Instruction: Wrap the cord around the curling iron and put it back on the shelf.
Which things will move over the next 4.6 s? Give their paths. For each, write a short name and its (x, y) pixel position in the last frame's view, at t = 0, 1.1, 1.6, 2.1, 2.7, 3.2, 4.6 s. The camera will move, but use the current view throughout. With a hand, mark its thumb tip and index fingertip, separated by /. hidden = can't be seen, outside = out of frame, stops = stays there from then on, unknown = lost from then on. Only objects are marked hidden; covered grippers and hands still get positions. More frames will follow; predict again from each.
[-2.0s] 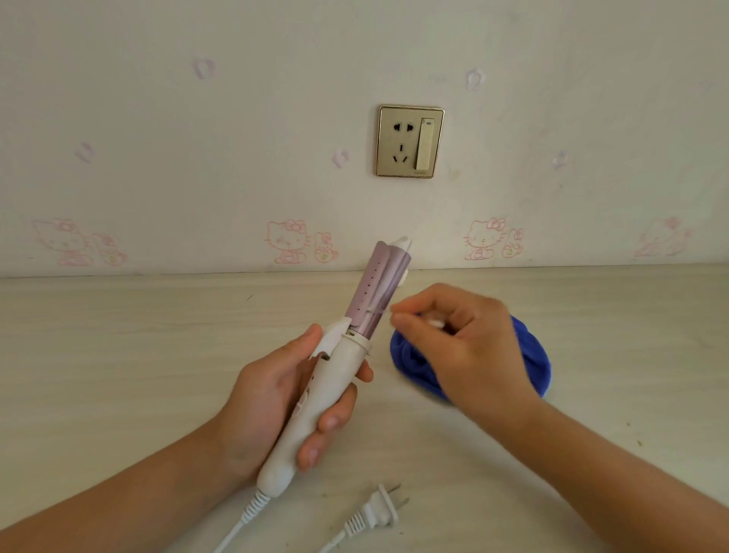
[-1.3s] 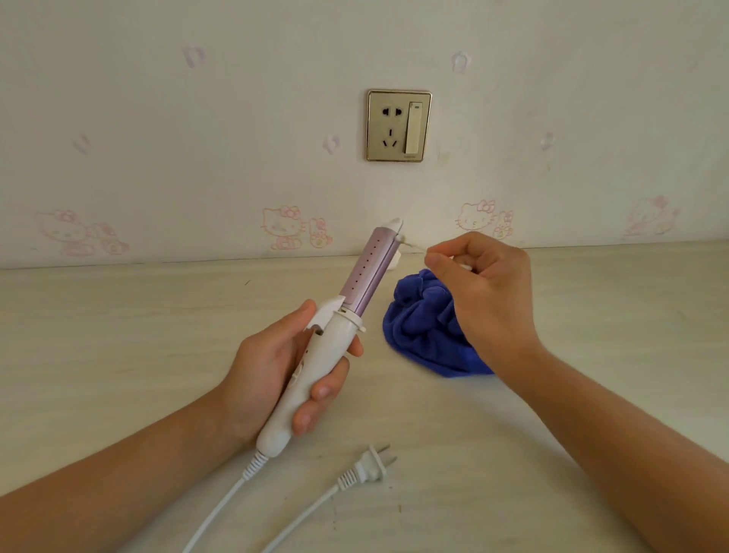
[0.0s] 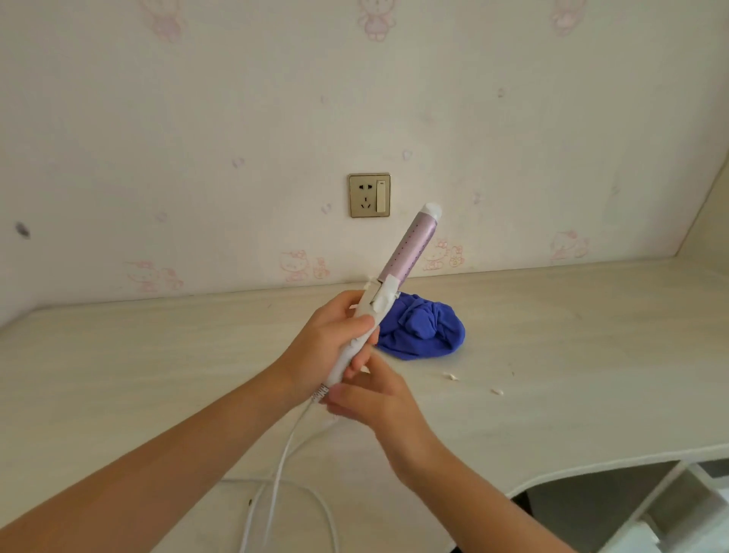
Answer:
white and purple curling iron with cord: (379, 299) (323, 369) (292, 300) (301, 354) (284, 321) (248, 300) (268, 339)
left hand: (374, 321)/(380, 321) (294, 391)/(303, 392) (276, 335)/(290, 319) (269, 371)/(266, 378) (260, 343)/(277, 334) (220, 331)/(244, 303) (233, 361)/(268, 342)
right hand: (332, 393)/(329, 367) (394, 315)/(396, 326) (316, 357)/(346, 368) (336, 304)/(342, 308) (304, 348)/(331, 355) (295, 368)/(336, 381) (329, 312)/(342, 318)

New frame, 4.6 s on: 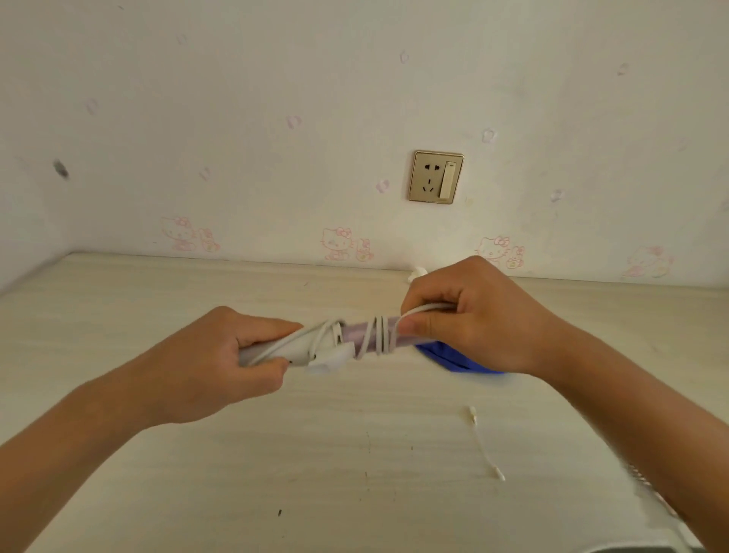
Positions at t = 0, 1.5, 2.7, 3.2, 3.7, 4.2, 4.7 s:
white and purple curling iron with cord: (321, 343) (475, 382) (631, 487) (649, 474) hidden hidden hidden
left hand: (280, 365)/(320, 346) (389, 443)/(381, 406) (472, 537)/(427, 443) (492, 538)/(435, 450) outside unknown
right hand: (397, 323)/(412, 333) (441, 376)/(450, 363) (595, 485)/(575, 432) (629, 473)/(618, 453) unknown

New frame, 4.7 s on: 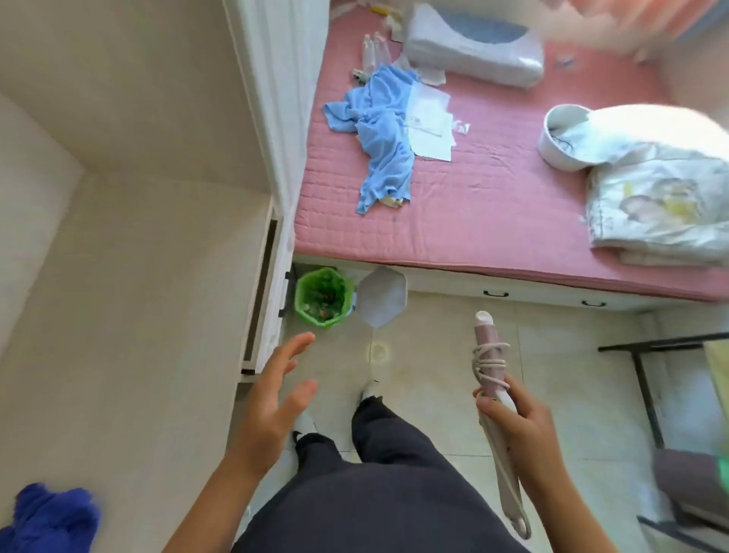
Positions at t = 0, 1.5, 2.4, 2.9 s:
white and purple curling iron with cord: (499, 413) outside outside outside
left hand: (312, 376)/(313, 336) outside outside outside
right hand: (480, 406)/(473, 387) outside outside outside

